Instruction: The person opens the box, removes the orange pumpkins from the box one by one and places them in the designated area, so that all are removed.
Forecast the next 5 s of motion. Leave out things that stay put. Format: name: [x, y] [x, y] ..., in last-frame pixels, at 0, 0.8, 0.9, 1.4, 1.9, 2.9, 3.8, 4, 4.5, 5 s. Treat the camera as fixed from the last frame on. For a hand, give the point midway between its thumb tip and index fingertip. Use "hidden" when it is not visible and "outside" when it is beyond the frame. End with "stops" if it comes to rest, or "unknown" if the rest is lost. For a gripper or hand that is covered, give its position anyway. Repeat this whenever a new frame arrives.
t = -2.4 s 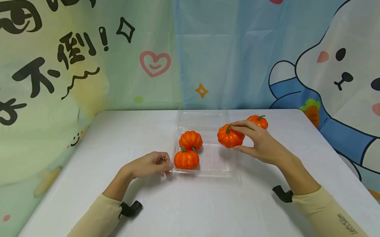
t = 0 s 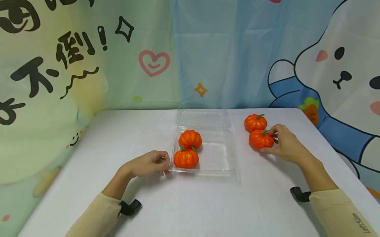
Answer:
small orange pumpkin: [190, 140] [190, 140] [190, 140] [190, 140] [190, 140] [190, 140] [191, 141] [194, 141] [197, 143] [200, 141]
right hand: [267, 142] [262, 135] [260, 133] [245, 131] [233, 131] [209, 137] [200, 144] [201, 144] [203, 144] [206, 142]

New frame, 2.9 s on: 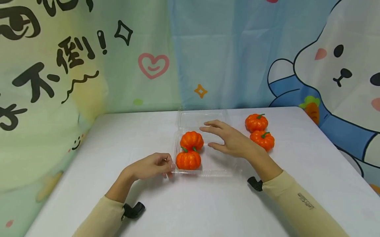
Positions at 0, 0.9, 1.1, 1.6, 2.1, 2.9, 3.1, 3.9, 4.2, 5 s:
small orange pumpkin: [192, 142] [192, 142] [194, 142] [198, 144] [201, 141] [212, 133] [215, 128] [231, 127] [239, 129] [255, 136]
right hand: [209, 138] [201, 145] [202, 145] [203, 145] [206, 143] [217, 135] [221, 131] [238, 131] [247, 132] [264, 140]

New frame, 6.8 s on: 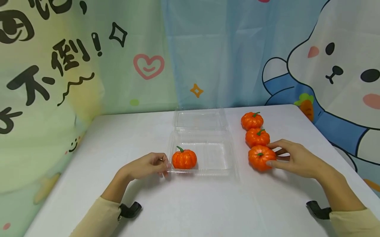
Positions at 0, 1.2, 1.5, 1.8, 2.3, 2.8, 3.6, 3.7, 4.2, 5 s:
right hand: [269, 154] [263, 144] [256, 143] [250, 142] [240, 139] [224, 139] [205, 146] [202, 147] [194, 151] [190, 156]

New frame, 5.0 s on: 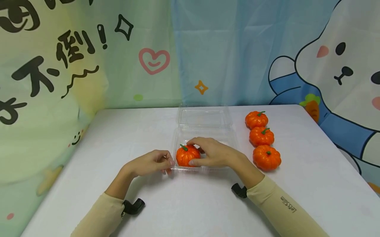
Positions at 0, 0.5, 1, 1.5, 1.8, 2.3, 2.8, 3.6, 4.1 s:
small orange pumpkin: [188, 156] [190, 155] [199, 149] [209, 148] [215, 146] [225, 143] [240, 147] [256, 160] [262, 167]
right hand: [193, 153] [193, 154] [202, 150] [212, 149] [218, 148] [230, 145] [245, 149] [262, 160] [267, 168]

